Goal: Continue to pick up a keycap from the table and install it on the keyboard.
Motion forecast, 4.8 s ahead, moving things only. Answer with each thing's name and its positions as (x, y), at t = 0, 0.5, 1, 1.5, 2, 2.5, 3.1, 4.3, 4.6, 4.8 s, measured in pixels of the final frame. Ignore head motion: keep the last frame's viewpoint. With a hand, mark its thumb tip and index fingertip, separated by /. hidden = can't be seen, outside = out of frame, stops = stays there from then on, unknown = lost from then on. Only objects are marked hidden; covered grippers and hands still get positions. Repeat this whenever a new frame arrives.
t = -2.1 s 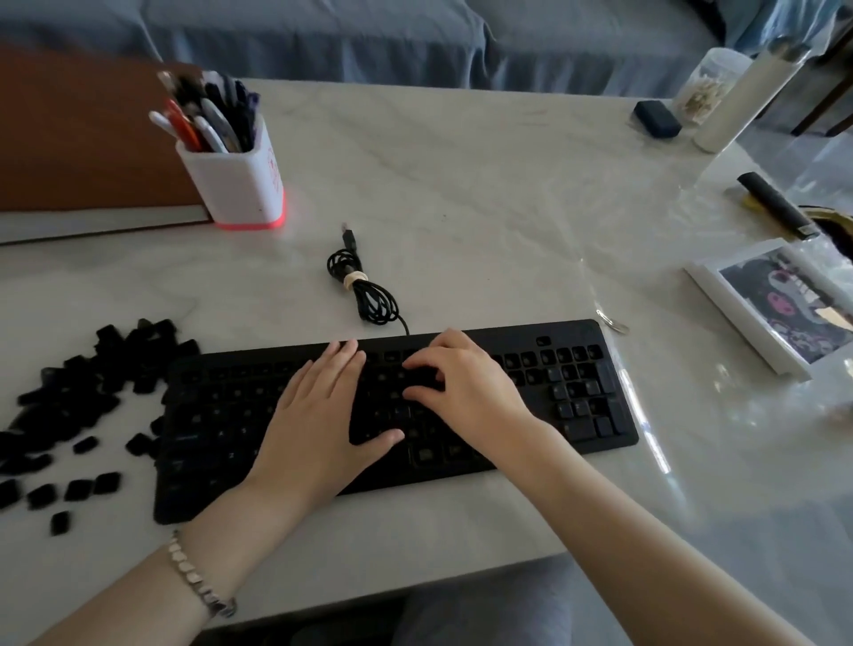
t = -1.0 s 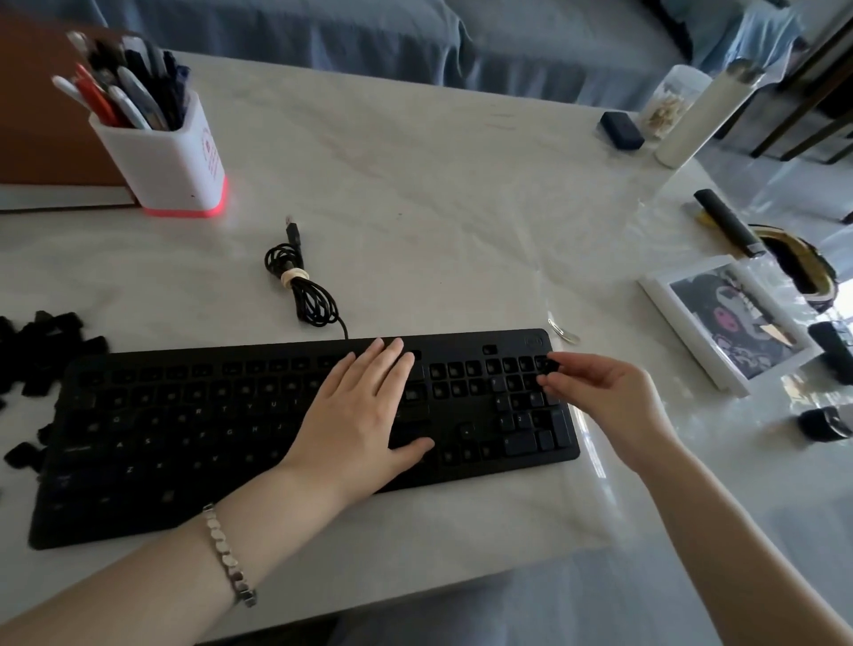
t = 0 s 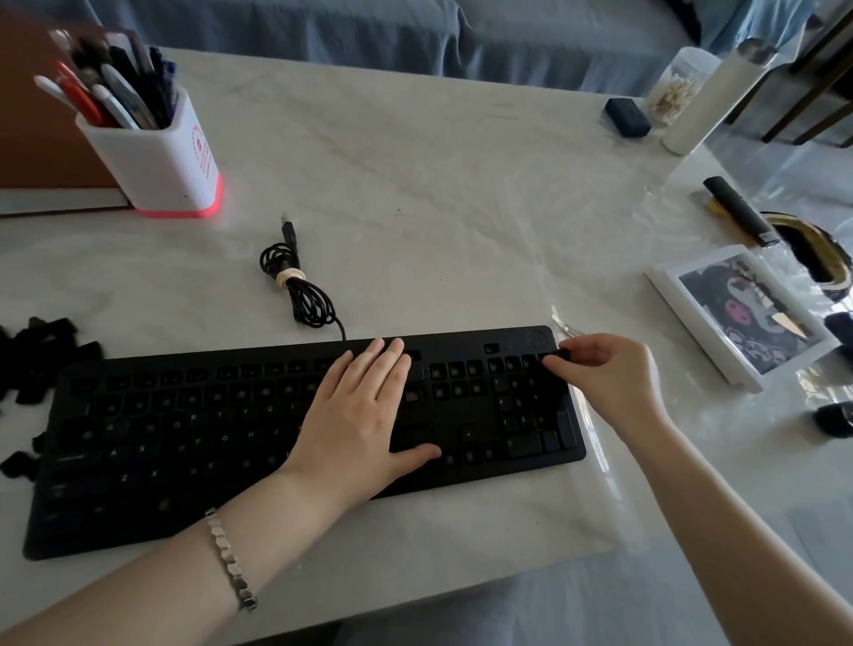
black keycap: (561, 354) (544, 356) (546, 354) (544, 354) (540, 348) (542, 353) (544, 359) hidden hidden hidden
left hand: (436, 440)/(390, 374) (436, 439)/(391, 372) (435, 437)/(393, 367) (435, 437)/(393, 367) (435, 438)/(394, 369) (435, 437)/(394, 368) (433, 437)/(394, 367) (188, 408)/(190, 364) outside outside
right hand: (542, 355)/(553, 346) (534, 359)/(542, 343) (538, 354)/(543, 339) (542, 351)/(541, 342) (541, 346)/(538, 341) (543, 360)/(541, 343) (544, 359)/(542, 352) (300, 392)/(285, 385) (13, 431)/(22, 399) outside

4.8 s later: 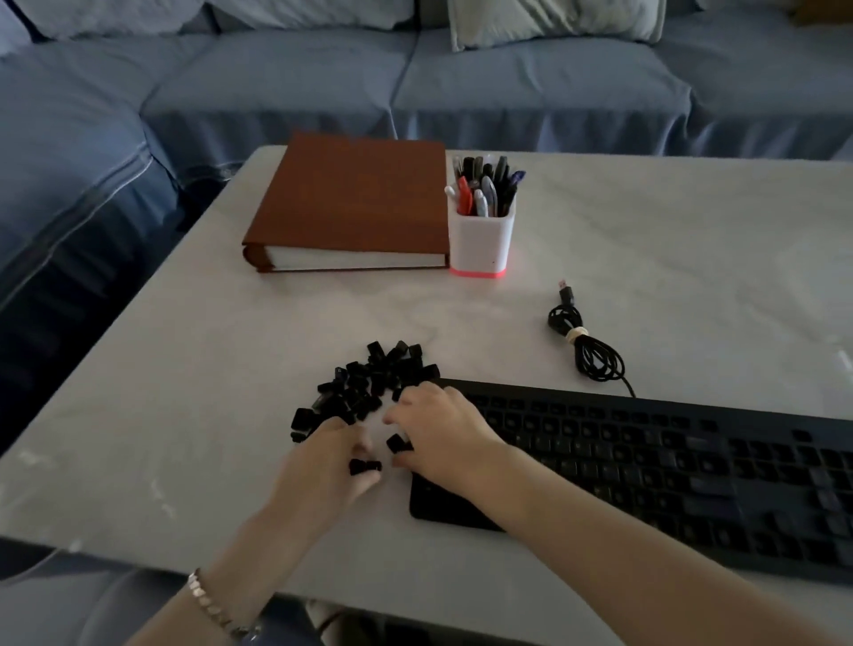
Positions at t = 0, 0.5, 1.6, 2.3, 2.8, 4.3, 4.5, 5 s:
black keycap: hidden (395, 397) (614, 422) (651, 457) outside outside outside hidden
black keycap: hidden (369, 434) (531, 429) hidden hidden hidden hidden (672, 407)
left hand: (382, 460)/(375, 447) (367, 463)/(356, 455) (526, 406)/(545, 420) (649, 445)/(656, 459) (723, 445)/(688, 418) (713, 458)/(655, 408) (707, 463)/(654, 408) (666, 404)/(698, 384)
right hand: (384, 443)/(378, 405) (395, 399)/(386, 390) (592, 450)/(598, 411) (633, 473)/(644, 442) outside outside outside (812, 473)/(791, 451)

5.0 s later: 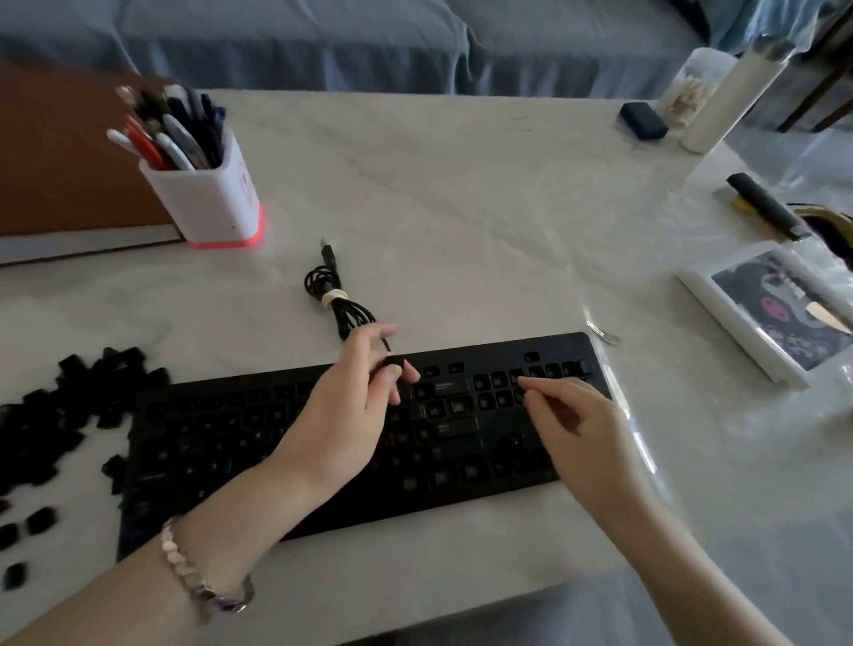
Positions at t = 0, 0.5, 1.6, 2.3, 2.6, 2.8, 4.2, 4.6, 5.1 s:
black keycap: (395, 362) (347, 369) (363, 419) (539, 369) (537, 370) (538, 371) hidden hidden hidden
left hand: (392, 360)/(411, 334) (346, 382)/(355, 349) (326, 447)/(327, 410) (400, 418)/(377, 382) (395, 424)/(375, 381) (396, 425)/(375, 382) (377, 413)/(373, 377) (88, 481)/(64, 439) (51, 465)/(47, 447)
right hand: (524, 392)/(507, 377) (356, 382)/(335, 362) (345, 434)/(341, 417) (525, 372)/(533, 359) (526, 371)/(532, 353) (526, 370)/(534, 353) (491, 377)/(494, 368) (174, 403)/(161, 376) (121, 388)/(106, 376)

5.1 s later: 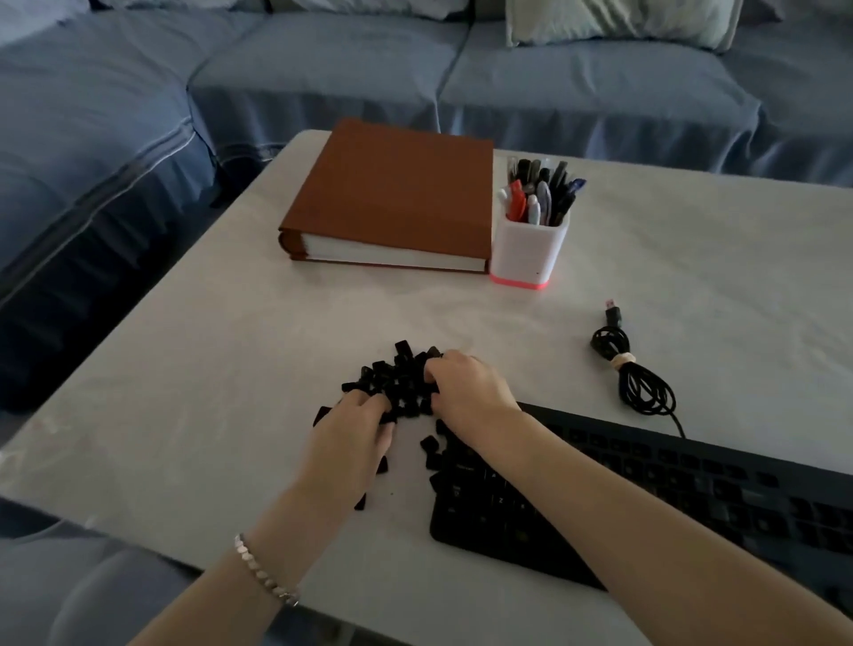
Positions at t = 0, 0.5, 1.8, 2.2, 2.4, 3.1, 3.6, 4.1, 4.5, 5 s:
black keycap: hidden (490, 359) (641, 446) (634, 457) (633, 458) (641, 478) (630, 515) (700, 459) (655, 451) (650, 450)
left hand: (386, 425)/(386, 410) (386, 386)/(393, 392) (639, 452)/(646, 447) (642, 474)/(640, 450) (636, 467)/(653, 425) (635, 486)/(640, 458) (621, 513)/(633, 497) (547, 424)/(524, 383) (555, 436)/(526, 399) (566, 439)/(527, 408)
right hand: (444, 384)/(431, 370) (482, 347)/(472, 340) (645, 463)/(617, 437) (625, 466)/(613, 434) (619, 467)/(616, 449) (649, 499)/(635, 466) (618, 525)/(627, 514) (682, 465)/(689, 454) (640, 452)/(645, 442) (639, 449)/(632, 436)

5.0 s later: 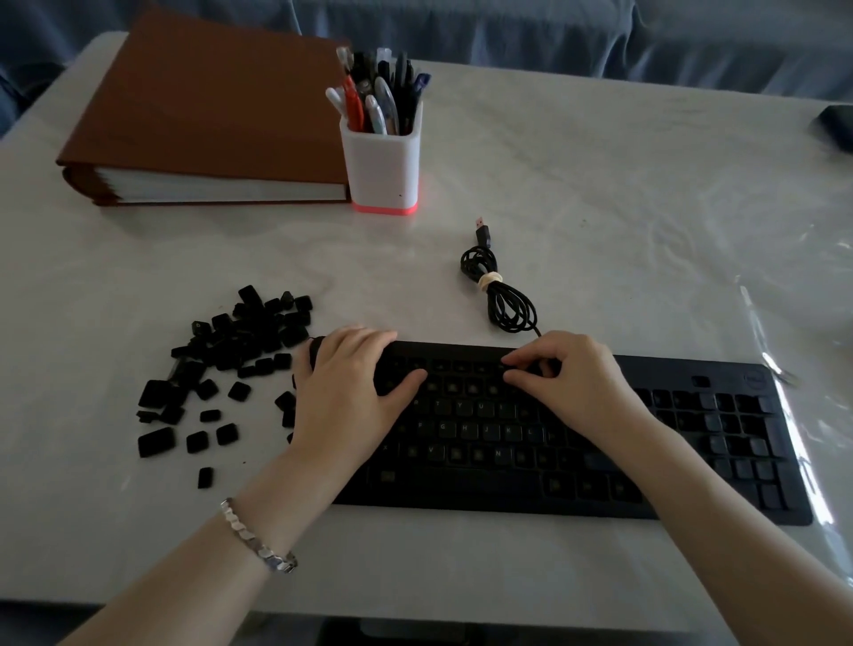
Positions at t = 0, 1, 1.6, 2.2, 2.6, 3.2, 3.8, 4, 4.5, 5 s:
black keycap: hidden hidden hidden hidden (448, 432) (459, 410) (616, 440) (720, 448) (772, 457) (779, 450)
left hand: (426, 369)/(395, 343) (502, 348)/(478, 329) (511, 352)/(492, 348) (488, 425)/(500, 392) (465, 450)/(471, 432) (479, 433)/(471, 398) (570, 439)/(565, 424) (565, 430)/(572, 387) (584, 415)/(556, 381) (581, 414)/(556, 381)
right hand: (502, 368)/(495, 355) (516, 385)/(516, 355) (556, 382)/(557, 360) (496, 405)/(471, 405) (442, 406)/(403, 402) (480, 427)/(452, 429) (612, 424)/(592, 422) (714, 436)/(697, 422) (764, 442)/(766, 431) (780, 441)/(770, 422)

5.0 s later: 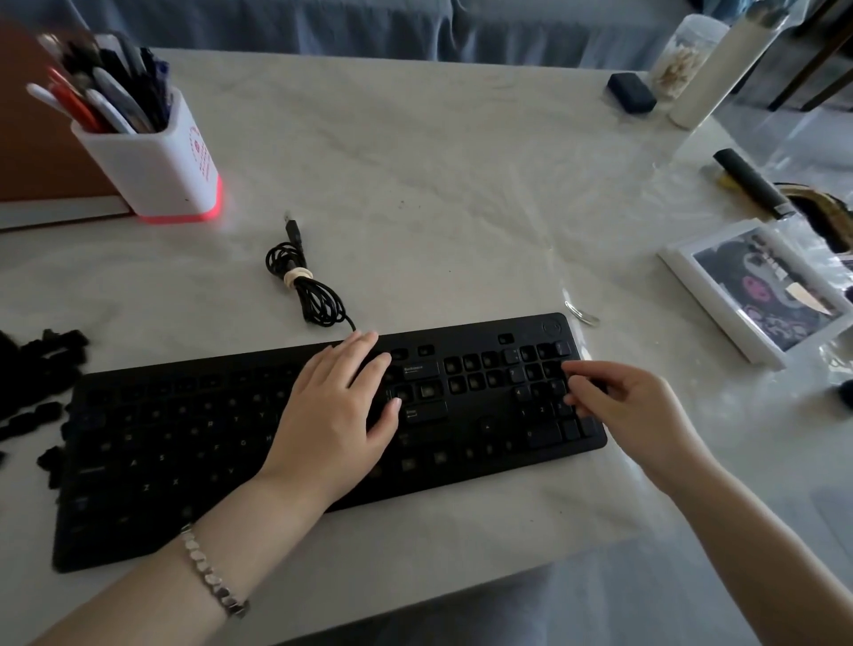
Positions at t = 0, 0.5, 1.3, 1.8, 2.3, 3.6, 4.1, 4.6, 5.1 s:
black keycap: (569, 386) (545, 392) (542, 388) (537, 389) (539, 378) hidden hidden hidden hidden
black keycap: hidden hidden hidden hidden hidden (283, 326) (252, 366) (398, 392) (547, 430)
left hand: (392, 394)/(378, 366) (392, 396)/(377, 365) (391, 394)/(379, 365) (391, 394)/(379, 364) (392, 395)/(381, 367) (273, 337)/(300, 292) (270, 378)/(257, 350) (319, 390)/(313, 337) (377, 465)/(337, 354)
right hand: (570, 378)/(559, 362) (539, 403)/(530, 385) (534, 395)/(528, 382) (535, 397)/(532, 389) (529, 389)/(531, 368) (271, 345)/(242, 328) (254, 387)/(237, 352) (395, 396)/(375, 383) (530, 445)/(534, 419)

